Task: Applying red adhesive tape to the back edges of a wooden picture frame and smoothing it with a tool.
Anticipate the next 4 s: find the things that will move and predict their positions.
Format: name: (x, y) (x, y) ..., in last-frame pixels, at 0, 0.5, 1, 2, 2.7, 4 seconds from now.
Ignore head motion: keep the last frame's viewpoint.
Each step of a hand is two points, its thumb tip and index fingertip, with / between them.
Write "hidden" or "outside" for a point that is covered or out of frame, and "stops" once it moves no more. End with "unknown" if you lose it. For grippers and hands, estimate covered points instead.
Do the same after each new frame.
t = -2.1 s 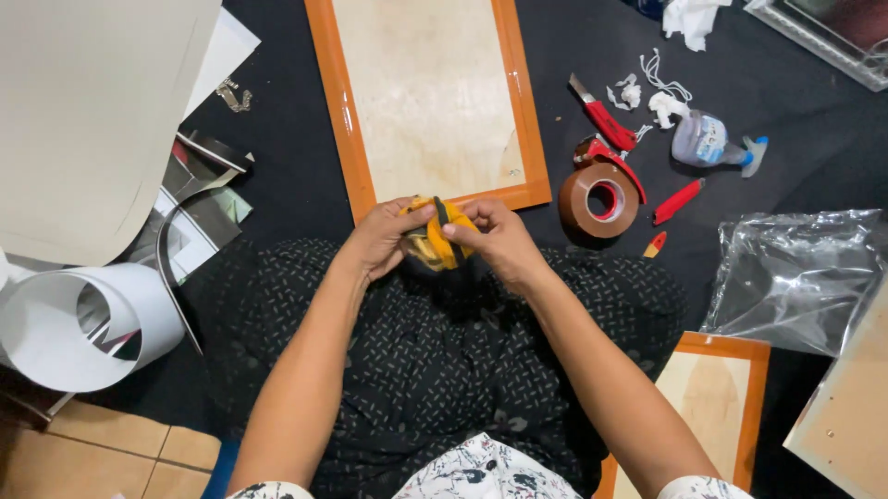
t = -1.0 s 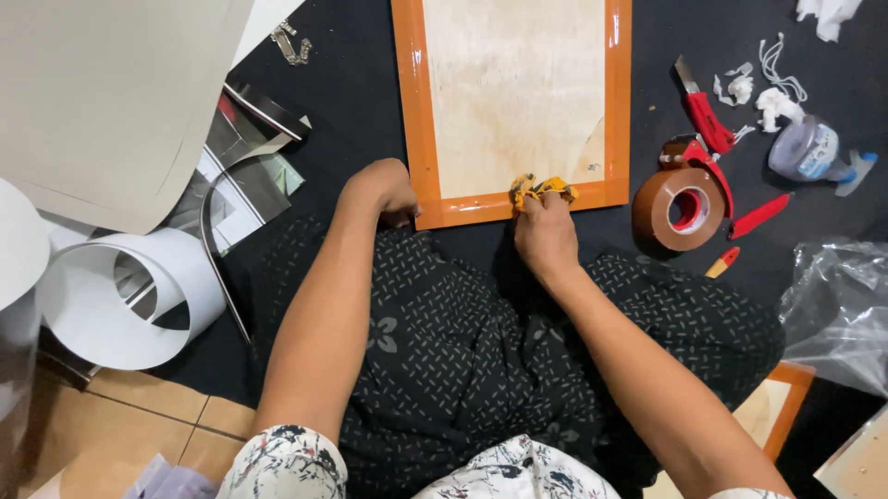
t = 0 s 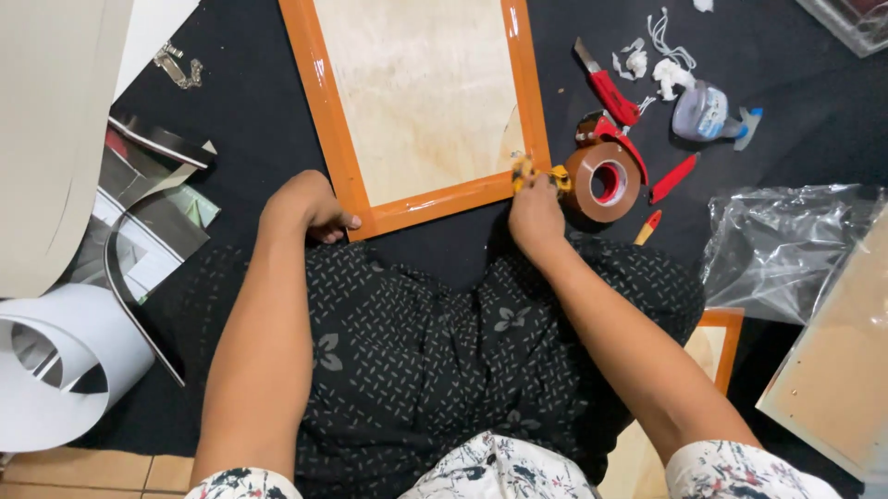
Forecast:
wooden picture frame with orange-taped edges: (413, 80) (411, 72) (408, 72) (411, 69) (412, 61) (375, 27)
yellow cloth with dark stripes: (538, 177) (529, 189) (392, 228) (517, 178) (556, 175) (283, 46)
left hand: (355, 223)/(335, 231) (358, 225)/(337, 234) (343, 221)/(336, 232) (345, 213)/(335, 225) (349, 214)/(338, 222) (268, 129)/(277, 140)
right hand: (525, 199)/(532, 183) (509, 224)/(523, 184) (416, 235)/(406, 197) (512, 209)/(531, 187) (510, 214)/(537, 167) (292, 81)/(276, 30)

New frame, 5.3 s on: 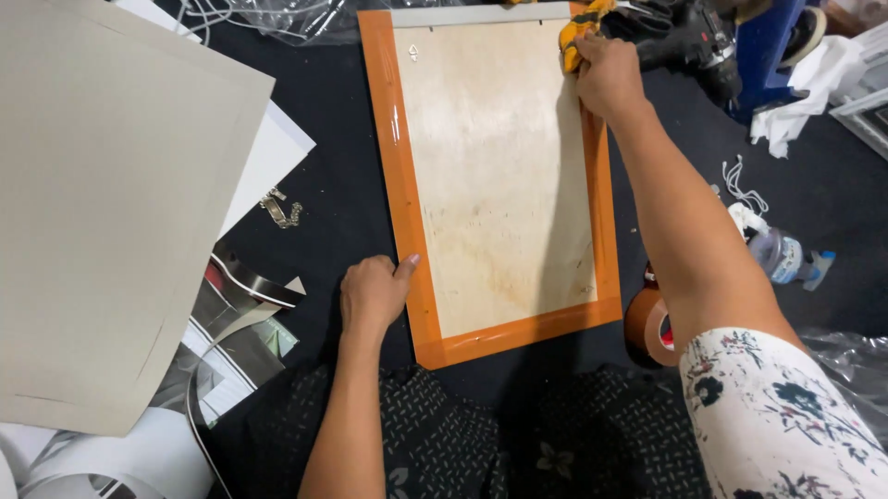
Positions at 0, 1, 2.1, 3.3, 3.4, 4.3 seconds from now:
wooden picture frame with orange-taped edges: (493, 180) (511, 201) (510, 204) (502, 188) (506, 196) (506, 215)
yellow cloth with dark stripes: (581, 33) (464, 362) (641, 318) (610, 65) (615, 131) (675, 292)
left hand: (412, 258)/(390, 294) (415, 313)/(408, 321) (421, 321)/(410, 325) (411, 254)/(391, 257) (412, 258)/(393, 261) (434, 267)/(386, 245)
right hand: (589, 54)/(581, 36) (434, 370)/(434, 342) (628, 305)/(626, 300) (596, 90)/(590, 73) (602, 156)/(595, 141) (605, 238)/(626, 219)

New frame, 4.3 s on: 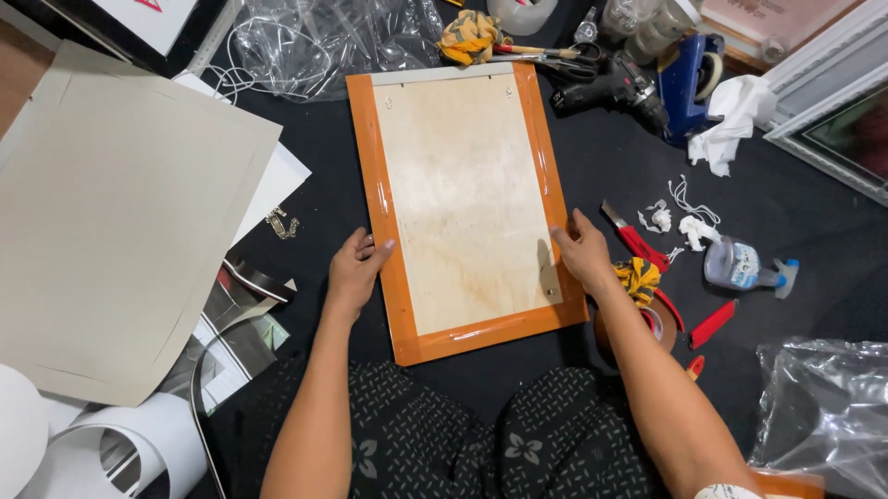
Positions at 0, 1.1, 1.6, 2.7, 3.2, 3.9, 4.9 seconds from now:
wooden picture frame with orange-taped edges: (463, 205) (546, 176) (428, 205) (432, 232) (445, 230) (434, 208) (423, 193)
bunch of small metal hangers: (282, 225) (282, 225) (282, 225) (282, 225) (271, 211) (547, 189) (743, 378)
right hand: (555, 225)/(578, 214) (531, 319)/(503, 320) (436, 317)/(411, 327) (451, 312)/(429, 325) (455, 306)/(435, 321) (441, 295)/(426, 305) (433, 285)/(414, 295)

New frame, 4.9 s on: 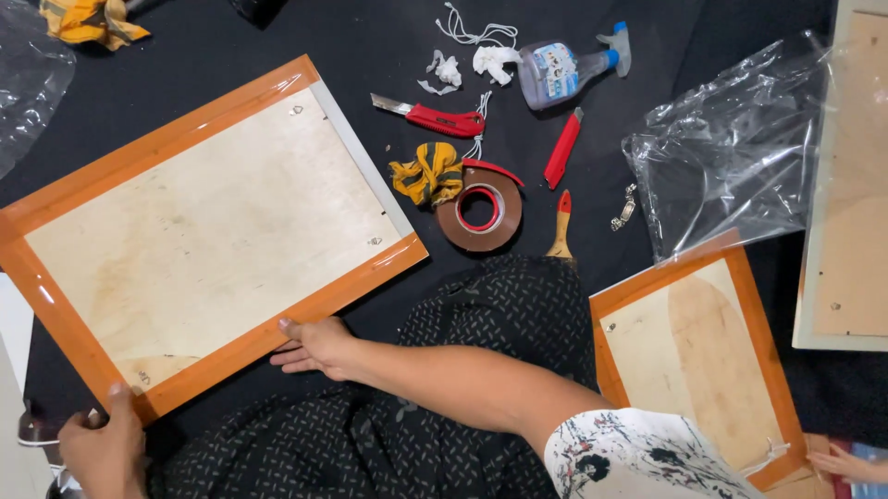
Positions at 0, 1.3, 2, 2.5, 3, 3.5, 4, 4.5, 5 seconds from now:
wooden picture frame with orange-taped edges: (208, 236) (212, 249) (228, 236) (202, 263) stops
red tape dispenser with brown tape roll: (479, 207) (479, 207) (522, 190) (533, 182) (420, 333) (272, 298) (268, 280) (265, 272) (354, 252)
left hand: (114, 385)/(77, 422) (118, 367)/(88, 414) (123, 370)/(66, 396) (395, 334)/(355, 290) (409, 362)/(386, 319) (251, 356)/(231, 317) (138, 251)/(180, 260) (167, 251)/(177, 248) (295, 188)/(293, 191)
right hand: (281, 323)/(284, 334) (380, 232)/(395, 213) (532, 179)/(540, 136) (544, 185)/(549, 147) (429, 305)/(420, 243) (306, 314)/(269, 233) (308, 297)/(284, 241) (314, 288)/(291, 231) (373, 298)/(357, 230)

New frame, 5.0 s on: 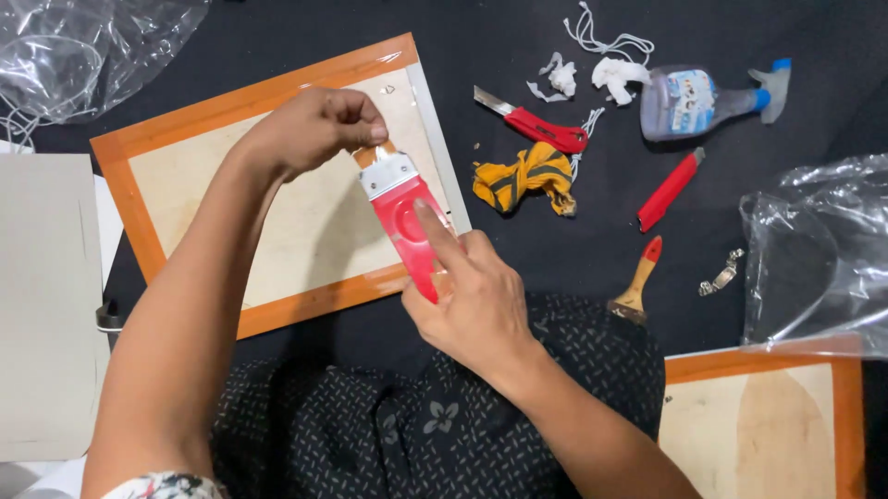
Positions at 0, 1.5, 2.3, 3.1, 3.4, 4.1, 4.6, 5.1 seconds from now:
red tape dispenser with brown tape roll: (413, 229) (415, 202) (415, 187) stops
left hand: (378, 136)/(376, 138) (390, 79)/(393, 40) (389, 77)/(389, 30) (389, 75)/(391, 37) (390, 77)/(390, 39) (400, 76)/(352, 23) (412, 72)/(377, 89) (393, 84)/(396, 53)
right hand: (420, 282)/(421, 207) (395, 233)/(432, 186) (395, 212)/(434, 172) stops

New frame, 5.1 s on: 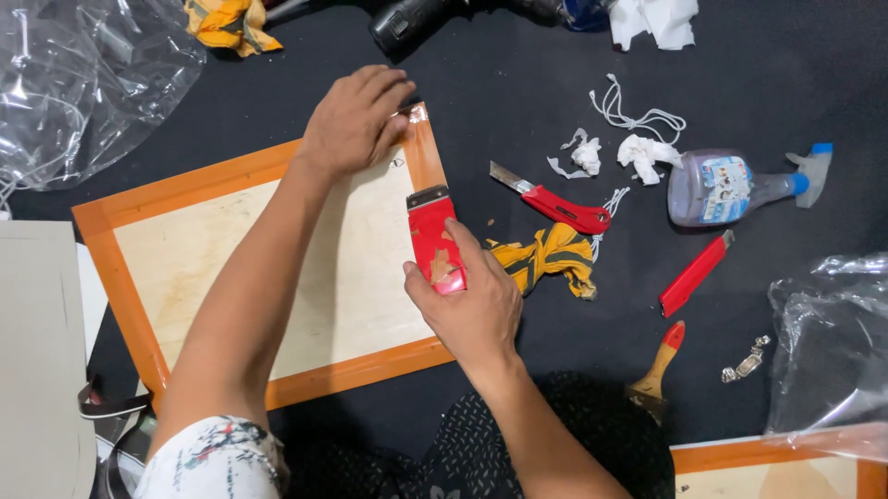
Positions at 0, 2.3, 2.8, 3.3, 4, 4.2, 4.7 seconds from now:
red tape dispenser with brown tape roll: (436, 243) (491, 325) (488, 324) (486, 321) (491, 328) (492, 333) (493, 362)
right hand: (415, 268)/(455, 224) (477, 364)/(497, 319) (478, 361)/(494, 316) (476, 358)/(491, 311) (478, 353)/(495, 315) (472, 358)/(492, 317) (468, 359)/(491, 319)

